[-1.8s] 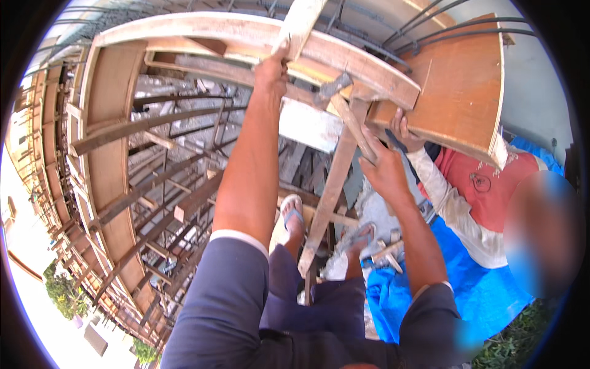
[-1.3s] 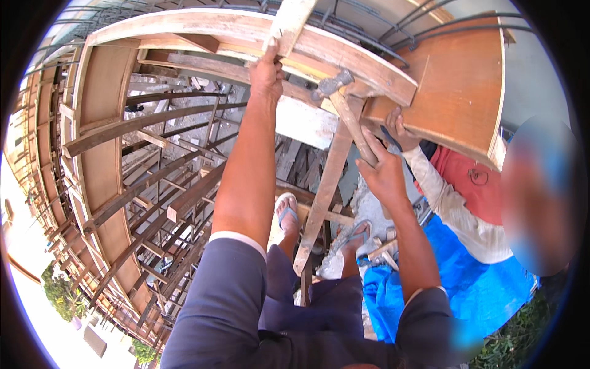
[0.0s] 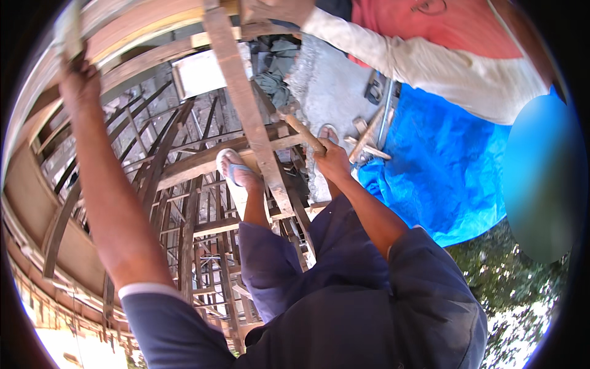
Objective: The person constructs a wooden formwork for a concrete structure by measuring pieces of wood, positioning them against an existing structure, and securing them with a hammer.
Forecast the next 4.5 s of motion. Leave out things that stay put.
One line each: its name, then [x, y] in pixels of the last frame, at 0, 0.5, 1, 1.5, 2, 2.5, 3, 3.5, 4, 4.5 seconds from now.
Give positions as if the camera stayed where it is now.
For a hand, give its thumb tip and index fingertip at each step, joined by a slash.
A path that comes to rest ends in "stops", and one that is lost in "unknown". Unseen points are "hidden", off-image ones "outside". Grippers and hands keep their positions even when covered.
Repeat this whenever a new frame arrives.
hammer with wooden handle: [302, 131] [330, 131] [322, 132] stops
blue tape measure: hidden hidden hidden [353, 173] [145, 62] [104, 63] [209, 84] [299, 173] [187, 118] [124, 89]
short wooden brace with green paint marks: [70, 28] hidden hidden hidden [75, 43] [70, 34] [73, 33] [69, 27] hidden hidden
left hand: [62, 60]/[73, 49] [219, 135]/[216, 132] [243, 153]/[235, 156] [196, 126]/[191, 123] [67, 50]/[84, 47] [67, 51]/[92, 50] [71, 48]/[86, 53] [68, 51]/[78, 58] [69, 55]/[76, 67] [68, 56]/[79, 69]
right hand: [316, 151]/[317, 138] [332, 153]/[332, 150] [344, 162]/[348, 165] [359, 168]/[352, 168] [142, 60]/[145, 44] [93, 68]/[110, 39] [207, 88]/[209, 65] [302, 164]/[289, 155] [180, 133]/[188, 90] [105, 112]/[130, 62]

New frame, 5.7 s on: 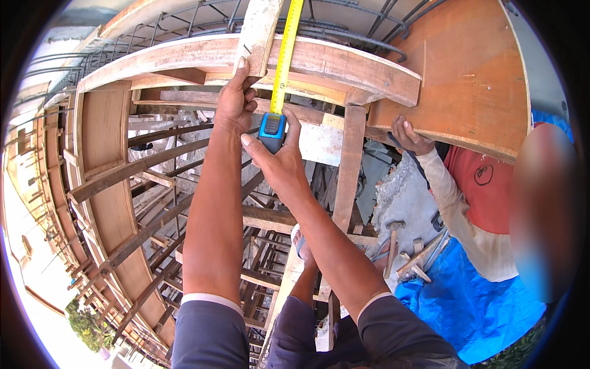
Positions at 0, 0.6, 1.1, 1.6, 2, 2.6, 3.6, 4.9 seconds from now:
blue tape measure: [271, 132] [281, 134] [285, 135] [294, 135] [296, 135] [298, 134] [277, 132] [367, 265]
short wooden brace with green paint marks: [262, 26] [262, 30] [264, 37] [259, 40] [257, 45] [259, 40] [264, 5] hidden
left hand: [247, 62]/[255, 70] [245, 60]/[252, 65] [250, 59]/[259, 62] [241, 58]/[252, 67] [242, 58]/[252, 65] [239, 62]/[251, 68] [247, 61]/[260, 73] [293, 147]/[285, 141]
right hand: [248, 140]/[282, 116] [259, 140]/[289, 113] [265, 143]/[291, 115] [275, 144]/[297, 115] [276, 144]/[299, 114] [279, 146]/[301, 115] [257, 141]/[285, 114] [371, 259]/[364, 249]

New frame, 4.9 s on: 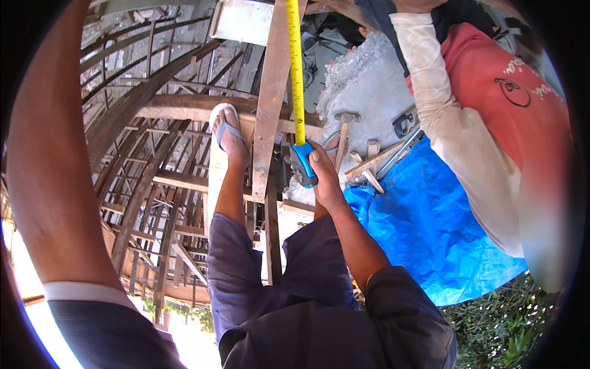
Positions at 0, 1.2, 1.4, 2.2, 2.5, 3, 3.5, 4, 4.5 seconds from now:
hammer with wooden handle: [343, 141] [341, 130] [349, 130] hidden hidden hidden hidden hidden [350, 222]
blue tape measure: [303, 163] [359, 148] [359, 148] [359, 148] [359, 148] [359, 148] [359, 148] [359, 148] hidden
right hand: [309, 155]/[300, 141] [340, 141]/[349, 140] [347, 139]/[352, 141] unknown

